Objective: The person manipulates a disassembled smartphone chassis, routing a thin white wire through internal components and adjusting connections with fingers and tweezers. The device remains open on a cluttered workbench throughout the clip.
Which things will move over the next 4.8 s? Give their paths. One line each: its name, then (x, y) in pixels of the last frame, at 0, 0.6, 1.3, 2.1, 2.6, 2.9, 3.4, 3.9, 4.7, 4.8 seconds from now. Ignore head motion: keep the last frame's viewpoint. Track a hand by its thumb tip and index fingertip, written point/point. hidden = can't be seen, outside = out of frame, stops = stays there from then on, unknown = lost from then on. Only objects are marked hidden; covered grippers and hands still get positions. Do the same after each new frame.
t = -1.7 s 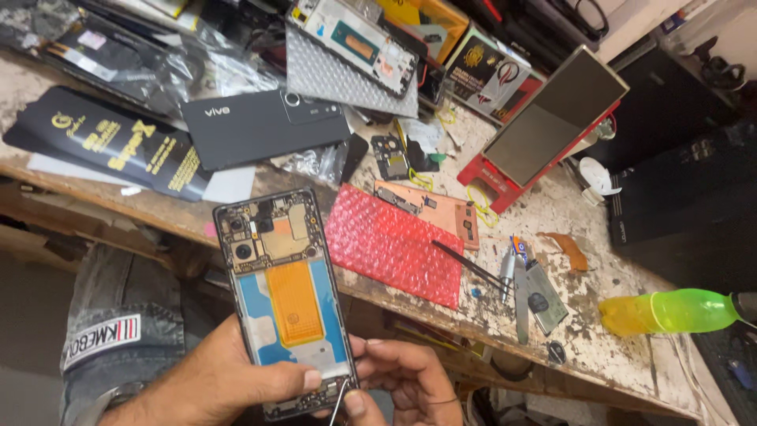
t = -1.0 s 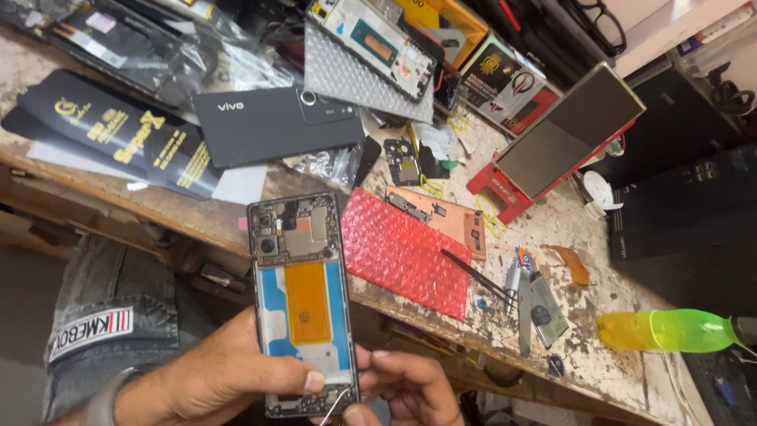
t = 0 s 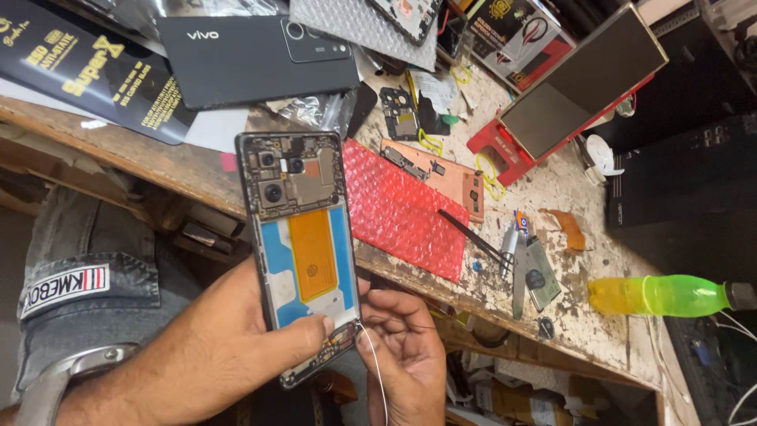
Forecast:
open smartphone chassis: (302, 254) (266, 270) (317, 374) (323, 374) (317, 378) (320, 376) (324, 380) (324, 382) (324, 387) (324, 388)
black tweezers: (474, 238) (474, 238) (474, 238) (481, 239) (598, 276) (470, 347) (461, 387) (445, 397) (438, 403) (439, 404)
left hand: (320, 331)/(343, 275) (256, 347)/(266, 291) (337, 355)/(356, 338) (337, 330)/(363, 287) (326, 320)/(349, 299) (325, 318)/(344, 300) (323, 323)/(346, 301) (327, 325)/(346, 300) (326, 328)/(350, 307) (325, 328)/(350, 310)
right hand: (361, 336)/(376, 297) (382, 333)/(386, 291) (382, 325)/(372, 288) (483, 249)/(491, 238) (580, 282)/(576, 271) (450, 353)/(472, 322) (410, 369)/(448, 361) (392, 367)/(433, 360) (397, 374)/(437, 371) (396, 375)/(433, 371)

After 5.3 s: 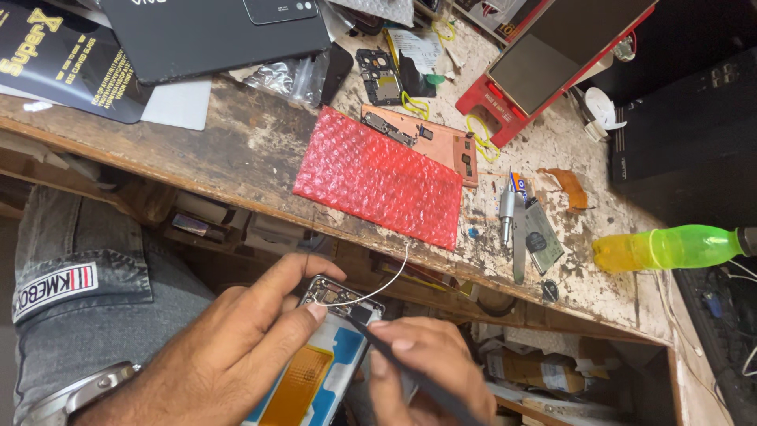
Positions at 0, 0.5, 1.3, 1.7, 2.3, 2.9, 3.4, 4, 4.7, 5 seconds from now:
black tweezers: (416, 375) (441, 336) (448, 347) (455, 336) (389, 316) (385, 317) (409, 303) (395, 298) (393, 307) (402, 315)
left hand: (319, 311)/(335, 283) (304, 308)/(333, 290) (308, 305)/(330, 285) (308, 300)/(329, 281) (310, 304)/(338, 280) (313, 313)/(336, 278) (315, 313)/(339, 282) (316, 313)/(341, 271) (316, 321)/(342, 284) (309, 317)/(338, 291)
right hand: (379, 350)/(412, 343) (408, 339)/(436, 316) (417, 339)/(440, 326) (425, 335)/(431, 318) (336, 306)/(358, 298) (349, 307)/(363, 297) (355, 309)/(383, 282) (350, 308)/(366, 277) (347, 310)/(364, 279) (359, 313)/(370, 287)

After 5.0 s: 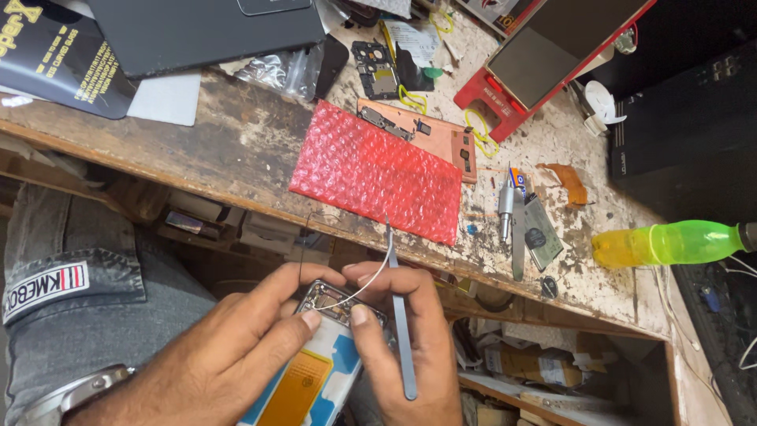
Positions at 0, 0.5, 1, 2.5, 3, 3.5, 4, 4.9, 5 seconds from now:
black tweezers: (400, 314) (391, 313) (382, 314) (492, 342) (402, 369) (399, 367) (405, 369) (437, 319) (431, 308)
left hand: (305, 316)/(335, 289) (307, 322)/(336, 289) (310, 326)/(334, 288) (311, 320)/(338, 285) (314, 318)/(343, 284) (311, 316)/(337, 286) (307, 320)/(334, 280) (312, 328)/(338, 286) (306, 332)/(332, 288)
right hand: (357, 312)/(368, 285) (344, 317)/(364, 291) (341, 326)/(362, 302) (532, 353)/(457, 305) (391, 379)/(406, 355) (394, 371)/(406, 352) (399, 367)/(408, 347) (425, 317)/(412, 305) (427, 306)/(411, 300)

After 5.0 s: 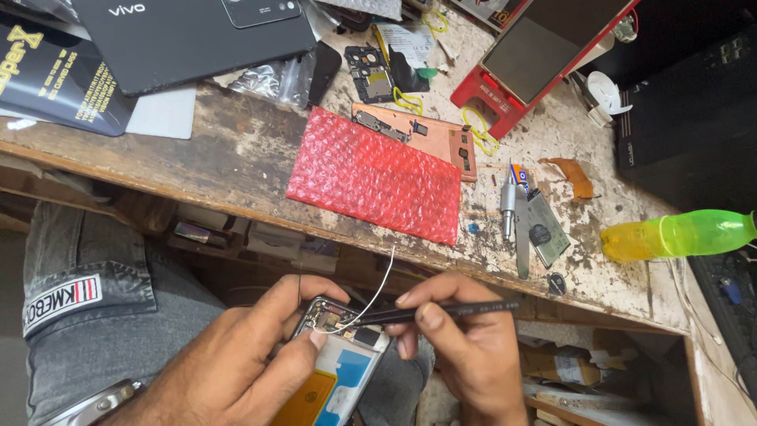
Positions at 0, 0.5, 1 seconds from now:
right hand: (427, 310)/(412, 305) (427, 294)/(409, 298) (390, 347)/(385, 333)

